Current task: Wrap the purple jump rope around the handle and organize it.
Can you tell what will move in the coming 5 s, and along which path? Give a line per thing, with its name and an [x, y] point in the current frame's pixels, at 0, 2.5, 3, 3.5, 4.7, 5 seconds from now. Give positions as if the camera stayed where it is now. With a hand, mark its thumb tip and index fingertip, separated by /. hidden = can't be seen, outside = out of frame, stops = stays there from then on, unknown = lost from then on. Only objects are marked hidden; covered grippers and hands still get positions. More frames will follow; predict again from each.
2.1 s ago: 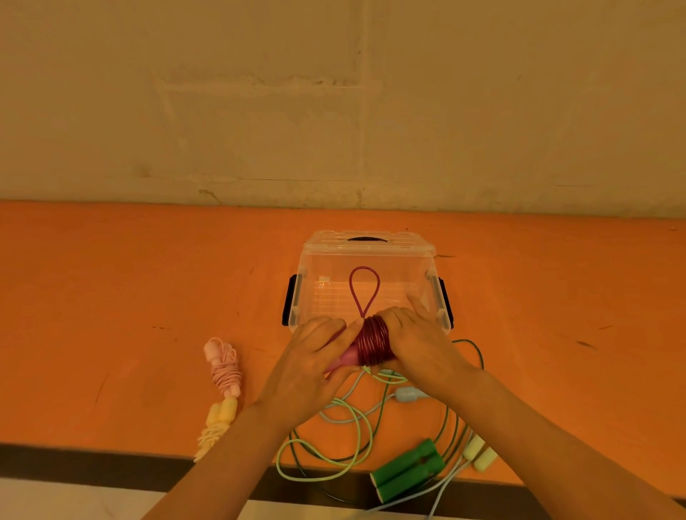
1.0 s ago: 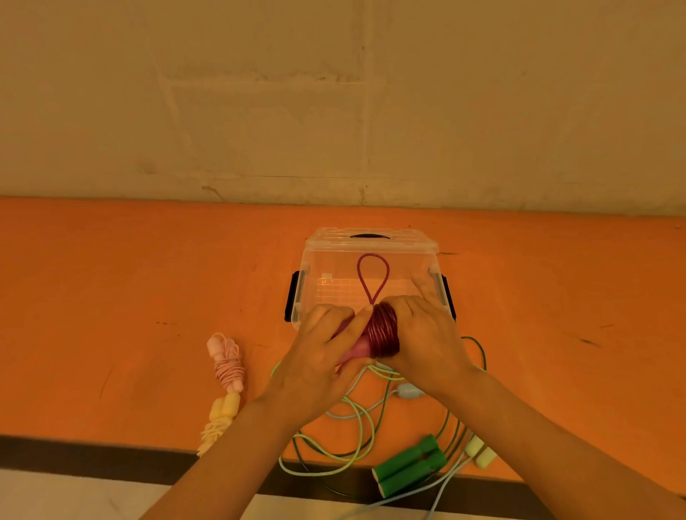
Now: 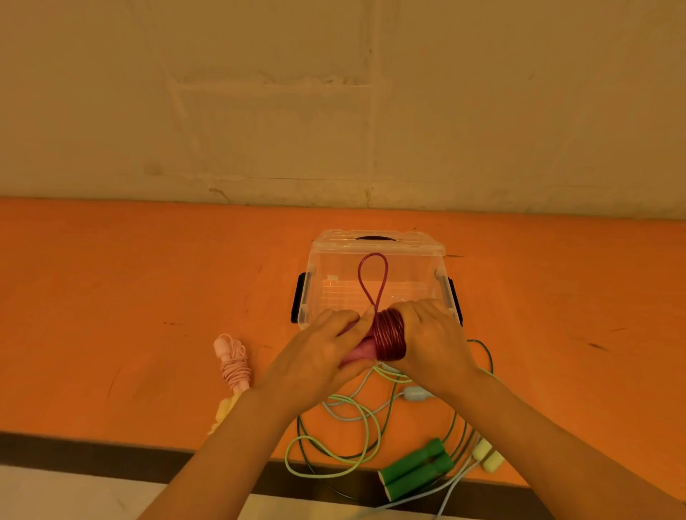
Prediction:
purple jump rope with pink handles: [387, 335] hidden [366, 323] [347, 324] [387, 355] [401, 341]

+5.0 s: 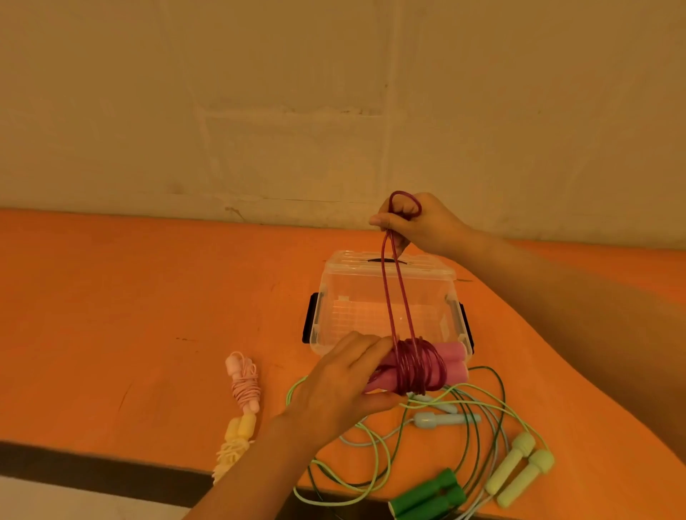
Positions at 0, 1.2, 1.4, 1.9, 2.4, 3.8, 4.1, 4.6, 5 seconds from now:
purple jump rope with pink handles: [418, 367] [411, 376] [424, 387] [410, 363] [351, 314] [410, 345] stops
left hand: [404, 397]/[399, 337] [400, 399]/[400, 335] [411, 406]/[413, 346] [403, 388]/[395, 327] [358, 338]/[332, 296] [399, 361]/[398, 333] [396, 363]/[387, 299] [405, 349]/[395, 310] [406, 348]/[399, 321]
right hand: [371, 217]/[379, 225] [398, 335]/[361, 307] [389, 339]/[354, 321] [418, 290]/[390, 287] [424, 326]/[396, 315] [390, 314]/[380, 316] [392, 311]/[380, 307] [390, 308]/[382, 302] [388, 312]/[395, 267]

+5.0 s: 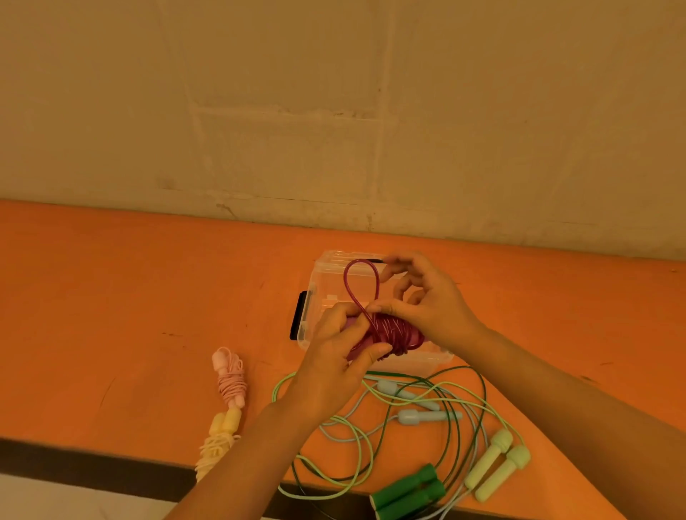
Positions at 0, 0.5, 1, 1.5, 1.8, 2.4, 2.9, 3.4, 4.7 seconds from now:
purple jump rope with pink handles: [392, 332] [383, 325] [388, 334] [394, 349] [392, 350] [388, 341] [388, 342] [373, 309] [381, 327]
left hand: [388, 340]/[383, 315] [392, 339]/[376, 297] [383, 354]/[378, 302] [363, 312]/[364, 326] [370, 303]/[375, 318] [377, 295]/[382, 304] [375, 314]/[378, 338] [373, 301]/[377, 289] [366, 320]/[370, 316]
right hand: [372, 305]/[380, 263] [375, 290]/[365, 294] [374, 317]/[377, 294] [375, 337]/[384, 321] [371, 339]/[380, 320] [365, 326]/[367, 316] [375, 321]/[375, 317] [379, 296]/[375, 285] [375, 322]/[366, 309]

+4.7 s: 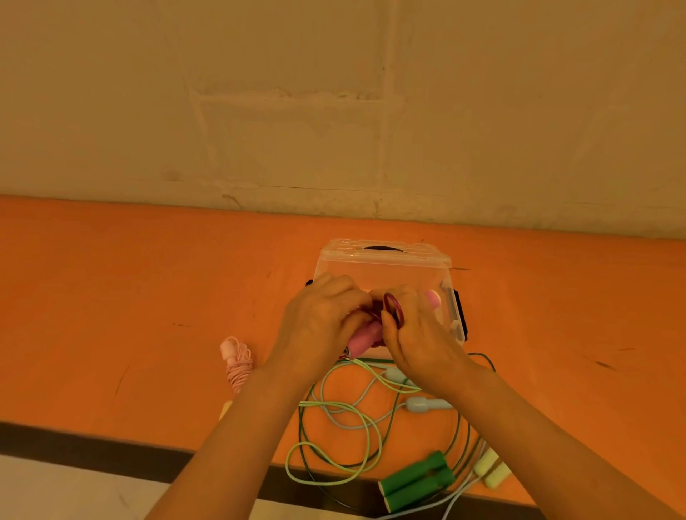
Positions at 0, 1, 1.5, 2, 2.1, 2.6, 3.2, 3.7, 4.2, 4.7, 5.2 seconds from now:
purple jump rope with pink handles: [384, 315] [386, 325] [390, 330] [395, 343] [394, 345] [383, 334] [383, 330] [376, 334] [377, 338] [375, 341] [387, 332]
left hand: [368, 308]/[372, 304] [354, 334]/[371, 315] [356, 334]/[370, 321] [367, 332]/[382, 326] [372, 334]/[385, 325] [383, 326]/[383, 338] [375, 321]/[380, 325] [365, 329]/[372, 332] [363, 330]/[368, 335] [368, 332]/[362, 345] [405, 345]/[392, 349]
right hand: [377, 310]/[368, 297] [377, 319]/[373, 315] [376, 336]/[374, 319] [387, 351]/[382, 329] [386, 351]/[379, 317] [381, 340]/[380, 298] [378, 335]/[386, 292] [368, 343]/[376, 301] [365, 344]/[378, 303] [362, 353]/[368, 318] [374, 350]/[370, 316]

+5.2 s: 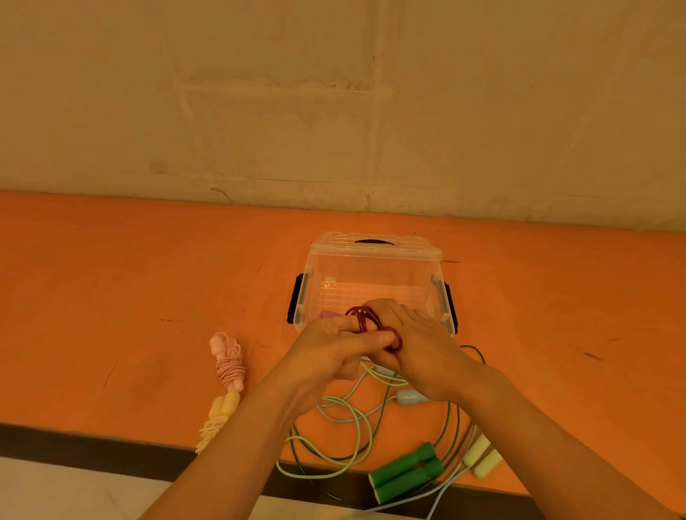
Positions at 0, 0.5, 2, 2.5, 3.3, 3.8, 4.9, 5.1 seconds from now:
purple jump rope with pink handles: [373, 326] [372, 319] [375, 318] [372, 316] [379, 323] [379, 336] [390, 312] [384, 316]
left hand: [391, 339]/[378, 343] [381, 324]/[371, 328] [359, 312]/[361, 316] [343, 317]/[350, 324] [354, 314]/[354, 280] [305, 281]/[312, 273] [376, 328]/[375, 312] [379, 317]/[375, 307]
right hand: [360, 344]/[358, 309] [360, 340]/[365, 295] [377, 309]/[365, 282] [363, 317]/[358, 275] [382, 320]/[378, 280] [378, 328]/[372, 287] [390, 300]/[388, 277] [385, 303]/[382, 280]

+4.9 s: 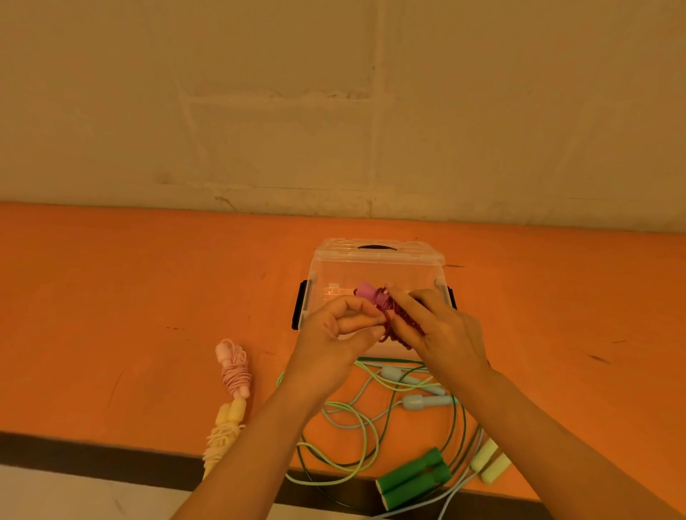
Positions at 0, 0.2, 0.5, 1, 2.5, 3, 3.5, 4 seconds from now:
left hand: [381, 332]/[380, 316] [384, 321]/[380, 311] [377, 320]/[376, 313] [361, 313]/[364, 305] [373, 321]/[374, 332] [370, 316]/[374, 339] [375, 312]/[374, 326] [365, 324]/[358, 332]
right hand: [394, 304]/[392, 282] [389, 308]/[386, 285] [386, 316]/[381, 284] [393, 316]/[387, 288] [389, 319]/[382, 291] [391, 314]/[383, 283] [390, 314]/[382, 282] [377, 318]/[373, 290]

